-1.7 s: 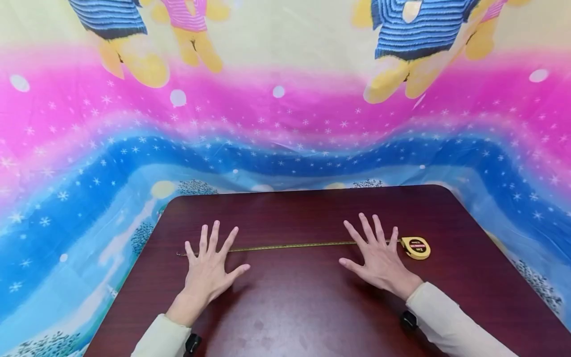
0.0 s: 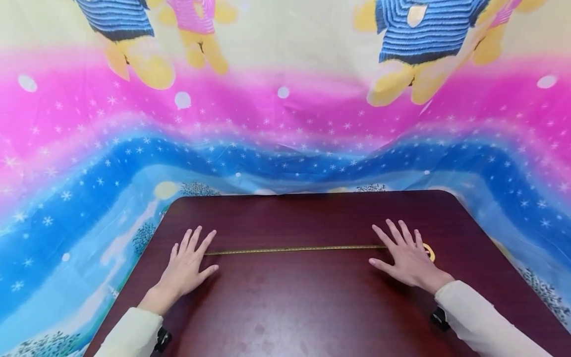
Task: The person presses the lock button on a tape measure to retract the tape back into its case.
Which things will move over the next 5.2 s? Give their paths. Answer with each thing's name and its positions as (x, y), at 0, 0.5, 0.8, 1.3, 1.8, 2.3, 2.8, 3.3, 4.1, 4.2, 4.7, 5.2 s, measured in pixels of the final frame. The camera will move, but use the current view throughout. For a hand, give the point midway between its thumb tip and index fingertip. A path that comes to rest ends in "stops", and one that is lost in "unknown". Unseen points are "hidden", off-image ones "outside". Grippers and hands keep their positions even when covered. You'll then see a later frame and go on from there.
yellow tape measure: (428, 253) (421, 253) (417, 252) (411, 252) (414, 253) (416, 249) (418, 245) (418, 239) (423, 250) stops
left hand: (219, 250) (203, 252) (197, 255) (188, 255) (184, 257) (181, 255) (177, 252) (174, 243) stops
right hand: (377, 243) (386, 247) (393, 249) (406, 250) (409, 252) (412, 248) (412, 246) (412, 243) (419, 257) stops

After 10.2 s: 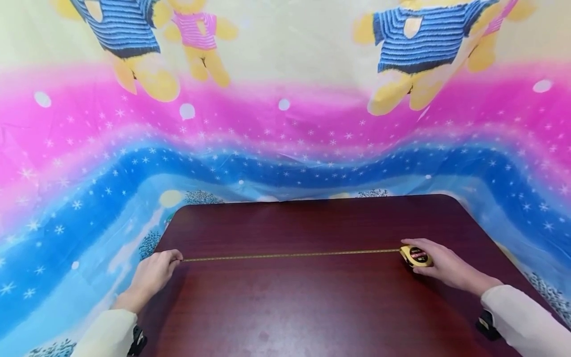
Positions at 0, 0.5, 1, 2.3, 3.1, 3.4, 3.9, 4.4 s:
yellow tape measure: (417, 257) (415, 258) (419, 259) (410, 260) (404, 261) stops
left hand: (181, 262) (179, 264) (181, 262) (188, 262) (193, 261) (193, 261) (197, 258) (198, 258)
right hand: (412, 257) (410, 260) (415, 261) (406, 262) (400, 262) stops

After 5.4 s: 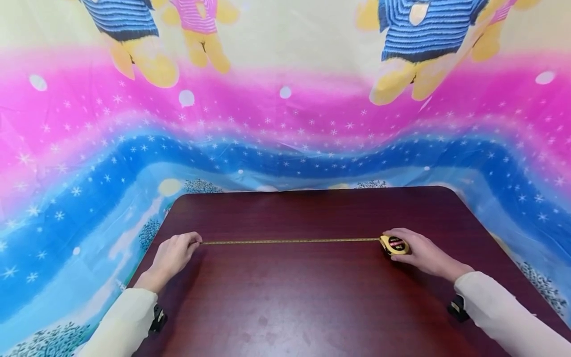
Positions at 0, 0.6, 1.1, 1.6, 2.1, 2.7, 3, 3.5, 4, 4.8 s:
yellow tape measure: (395, 245) (393, 246) (391, 246) (388, 246) (388, 247) (387, 244) (385, 245) (382, 245) (378, 244) (377, 244)
left hand: (201, 244) (204, 244) (207, 245) (209, 246) (211, 246) (210, 249) (211, 248) stops
right hand: (392, 246) (390, 246) (388, 247) (384, 247) (385, 248) (383, 245) (382, 246) (378, 246) (375, 245) (373, 245)

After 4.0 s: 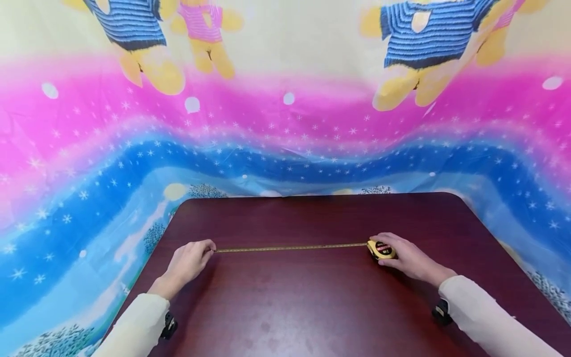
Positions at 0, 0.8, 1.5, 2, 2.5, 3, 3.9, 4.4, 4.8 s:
yellow tape measure: (382, 250) (381, 250) (379, 251) (375, 253) (368, 250) (367, 253) (364, 251) (363, 254) (359, 255)
left hand: (216, 252) (219, 253) (226, 253) (227, 254) (228, 253) (232, 253) (238, 255) (242, 258) (243, 257)
right hand: (379, 251) (377, 251) (375, 251) (371, 253) (363, 253) (363, 254) (361, 253) (359, 255) (356, 256)

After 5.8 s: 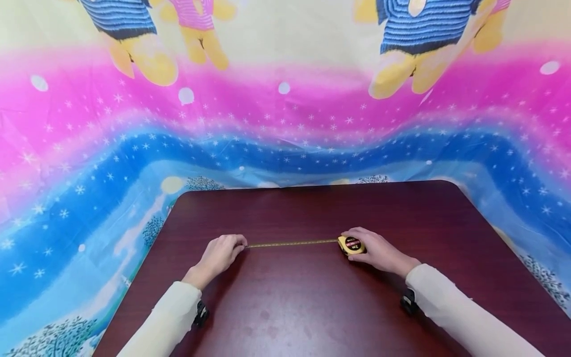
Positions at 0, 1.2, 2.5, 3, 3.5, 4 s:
yellow tape measure: (352, 245) (346, 245) (338, 245) stops
left hand: (247, 248) (254, 247) (263, 247) (267, 248) (271, 247) (273, 249)
right hand: (348, 247) (343, 246) (334, 247) (333, 247) unknown

